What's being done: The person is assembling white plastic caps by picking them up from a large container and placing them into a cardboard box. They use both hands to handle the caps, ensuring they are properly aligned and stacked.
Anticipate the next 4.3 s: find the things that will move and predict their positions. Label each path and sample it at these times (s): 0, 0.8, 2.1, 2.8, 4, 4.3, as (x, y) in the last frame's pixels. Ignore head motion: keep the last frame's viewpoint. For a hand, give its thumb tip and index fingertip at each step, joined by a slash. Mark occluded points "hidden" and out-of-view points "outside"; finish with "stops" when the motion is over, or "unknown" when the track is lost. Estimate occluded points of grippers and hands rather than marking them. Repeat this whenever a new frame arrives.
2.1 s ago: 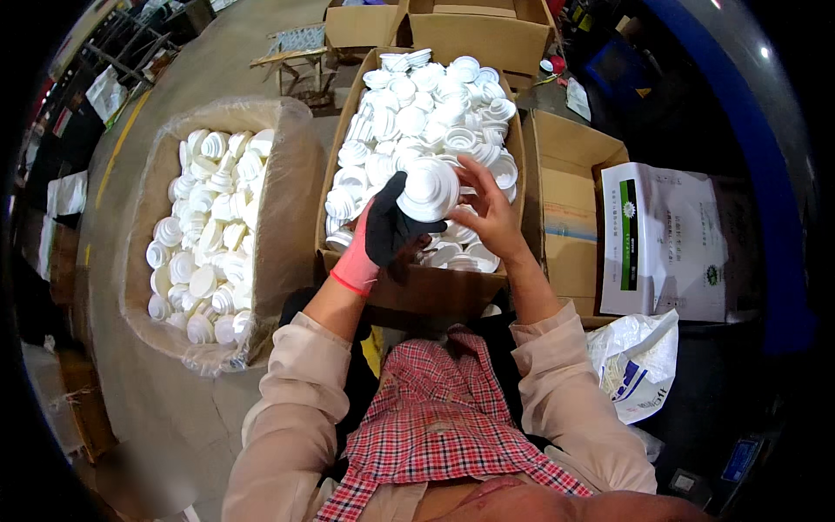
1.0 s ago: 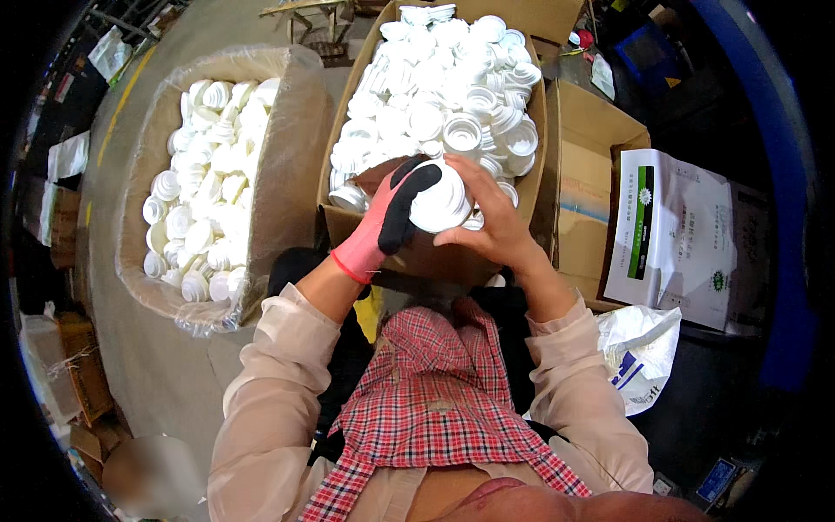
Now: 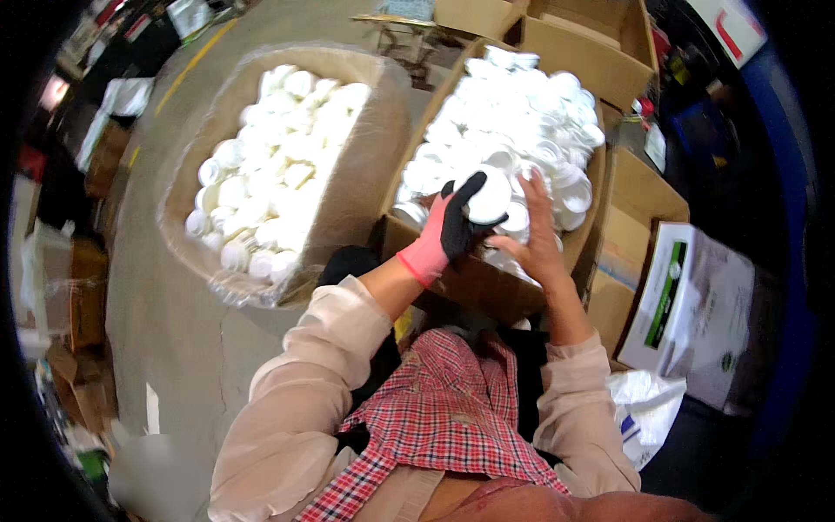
brown cloth: (433, 205) (445, 205) (460, 221) stops
white flat plastic lid: hidden hidden (469, 186) (495, 185) (519, 213) (499, 188)
white ridged plastic cap: hidden hidden (509, 191) (509, 192) (521, 213) (500, 185)
left hand: (471, 186)/(480, 172) (385, 139)/(395, 137) (491, 209)/(487, 165) (502, 209)/(504, 162) (512, 226)/(503, 195) (484, 170)/(504, 174)
right hand: (492, 237)/(521, 182) (446, 220)/(455, 189) (513, 218)/(527, 189) (510, 225)/(526, 179) (558, 187)/(532, 196) (507, 221)/(529, 167)

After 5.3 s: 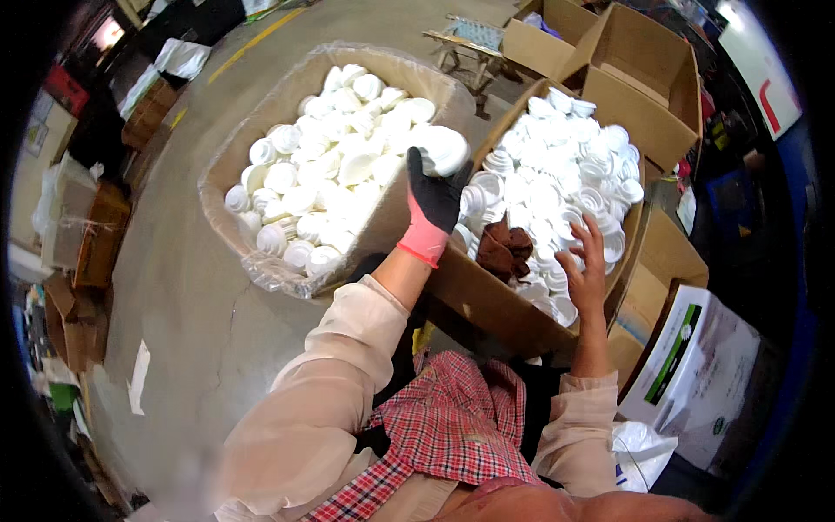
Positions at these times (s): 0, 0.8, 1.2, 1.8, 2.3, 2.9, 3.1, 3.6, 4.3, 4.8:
left hand: (422, 159)/(439, 146) (414, 145)/(395, 119) (359, 179)/(356, 161) (478, 217)/(474, 193) (523, 281)/(521, 265) (539, 314)/(543, 293) (529, 303)/(535, 279) (524, 298)/(528, 273) (512, 304)/(517, 278) (514, 285)/(521, 260)
right hand: (554, 256)/(571, 226) (544, 280)/(551, 263) (554, 286)/(561, 268) (569, 301)/(569, 293) (549, 319)/(552, 310) (560, 288)/(573, 265) (600, 229)/(617, 221) (590, 240)/(604, 217) (616, 187)/(625, 174) (617, 224)/(624, 223)

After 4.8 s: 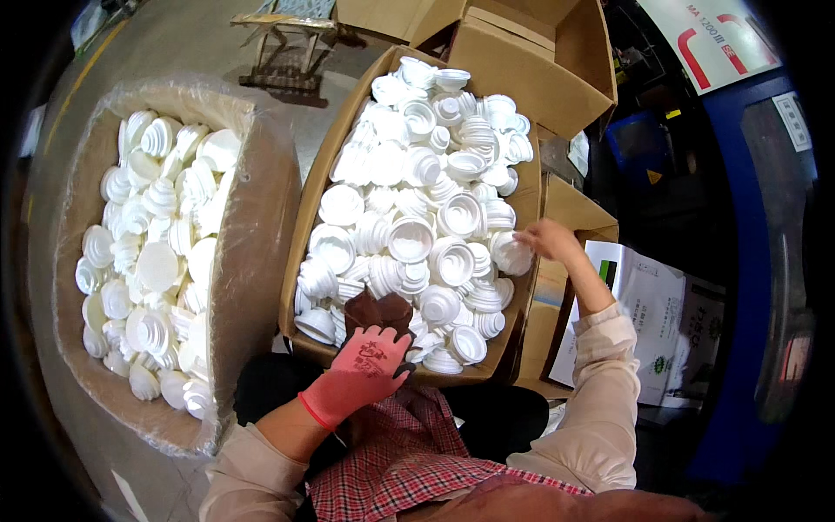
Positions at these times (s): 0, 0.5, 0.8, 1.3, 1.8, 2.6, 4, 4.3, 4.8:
white flat plastic lid: hidden hidden hidden hidden hidden hidden (564, 379) (574, 352) (470, 348)
white flat plastic lid: hidden hidden hidden hidden hidden hidden (566, 393) (588, 378) (515, 513)
left hand: (405, 376)/(405, 340) (393, 369)/(392, 334) (397, 367)/(397, 330) (396, 365)/(393, 329) (400, 370)/(398, 333) (392, 364)/(390, 327) (418, 377)/(428, 350) (424, 378)/(431, 349) (460, 371)/(468, 321)
right hand: (516, 231)/(524, 222) (484, 128)/(504, 113) (483, 183)/(484, 173) (442, 103)/(471, 82) (484, 181)/(485, 161) (449, 110)/(439, 86) (565, 392)/(575, 381) (577, 366)/(583, 356) (495, 365)/(504, 336)

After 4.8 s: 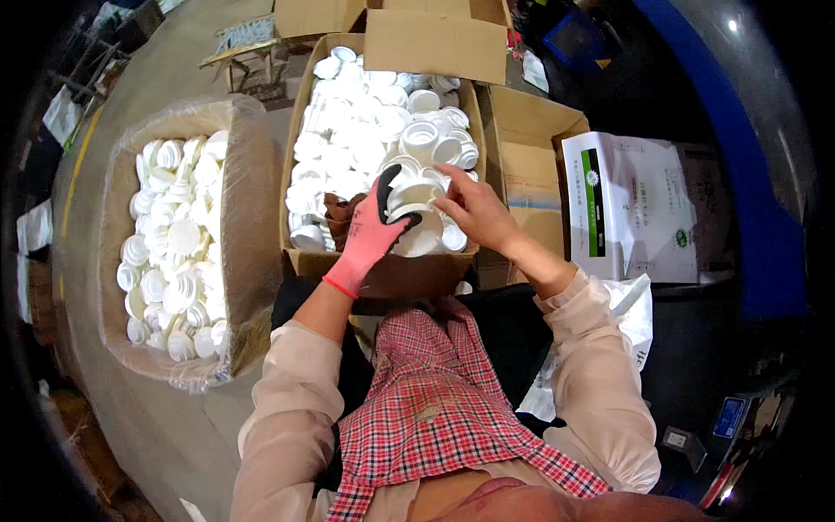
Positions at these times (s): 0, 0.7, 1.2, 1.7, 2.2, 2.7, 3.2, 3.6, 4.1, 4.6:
brown cloth: (344, 218) (344, 218) (348, 232) (349, 206) (369, 221) (363, 239) (360, 247) (402, 242) (345, 229) (325, 260)
white flat plastic lid: (412, 196) (351, 187) (282, 182) (309, 194) (336, 199) (341, 197) (354, 218) (311, 207) (328, 224) (331, 205)
left hand: (416, 224)/(402, 174) (359, 194)/(342, 171) (232, 197)/(275, 157) (316, 198)/(297, 167) (359, 207)/(337, 165) (358, 204)/(342, 172) (357, 207)/(366, 196) (290, 189)/(308, 189) (315, 190)/(303, 178) (293, 182)/(338, 176)
right hand: (440, 204)/(436, 176) (622, 319)/(626, 315) (368, 240)/(375, 235) (374, 187)/(365, 173) (358, 224)/(353, 210) (362, 212)/(363, 197) (365, 211)/(355, 196) (400, 216)/(397, 207) (355, 209)/(345, 201) (363, 228)/(351, 215)

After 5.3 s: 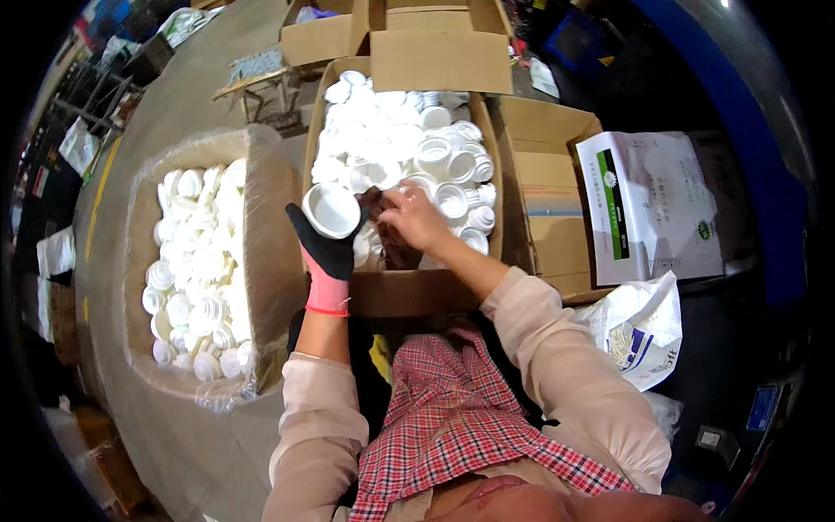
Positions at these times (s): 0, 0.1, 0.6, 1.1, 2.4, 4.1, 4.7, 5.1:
white flat plastic lid: (331, 210) (346, 208) (362, 214) (380, 213) (391, 223) (387, 241) (339, 225) hidden
white ridged plastic cap: hidden hidden (451, 207) (417, 200) (400, 218) (387, 241) (339, 225) hidden
left hand: (299, 205)/(334, 182) (295, 205)/(341, 182) (312, 199)/(368, 183) (332, 191)/(377, 178) (409, 224)/(403, 186) (381, 225)/(388, 209) (306, 231)/(316, 211) (262, 237)/(271, 223)
right hand: (397, 211)/(398, 189) (443, 192)/(442, 179) (456, 193)/(463, 187) (428, 225)/(426, 188) (428, 238)/(394, 211) (409, 282)/(391, 205) (420, 230)/(413, 199) (385, 221)/(374, 210)

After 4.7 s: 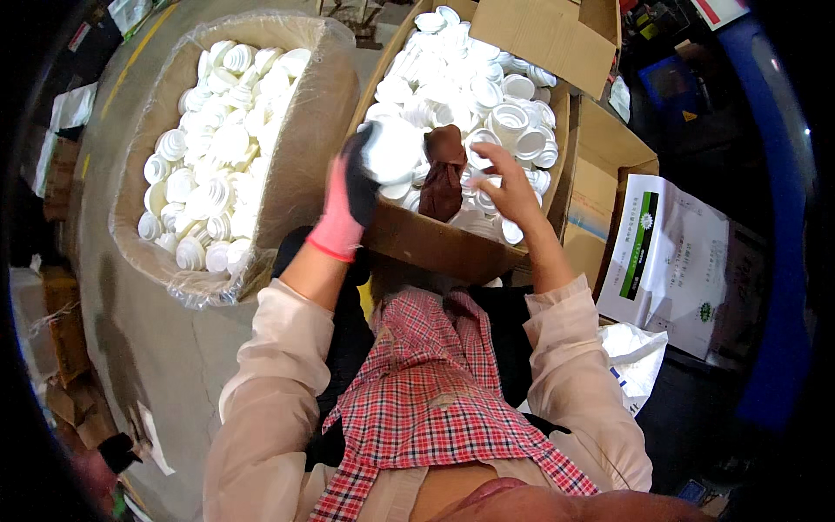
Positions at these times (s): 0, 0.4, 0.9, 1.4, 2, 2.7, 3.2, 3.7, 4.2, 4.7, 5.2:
brown cloth: (442, 172) (439, 180) (448, 202) stops
white flat plastic lid: hidden (394, 175) (406, 184) (399, 142) (446, 171) (436, 166) (441, 168) (462, 168) (448, 149) (444, 169) (404, 141)
white ridged plastic cap: hidden hidden hidden hidden (464, 166) (447, 166) (445, 167) (465, 168) (451, 149) (447, 169) (402, 141)
left hand: (355, 143)/(371, 126) (301, 135)/(315, 123) (390, 151)/(411, 152) (363, 118)/(406, 115) (462, 192)/(461, 134) (441, 160)/(454, 137) (444, 180)/(458, 141) (468, 189)/(461, 151) (426, 132)/(449, 136) (435, 149)/(451, 143) (375, 129)/(385, 115)
right hand: (470, 186)/(475, 153) (434, 164)/(427, 148) (408, 158)/(408, 146) (491, 149)/(490, 143) (454, 194)/(470, 146) (450, 201)/(457, 147) (451, 200)/(456, 147) (495, 147)/(477, 138) (470, 170)/(475, 123) (450, 216)/(469, 140) (450, 199)/(461, 141)

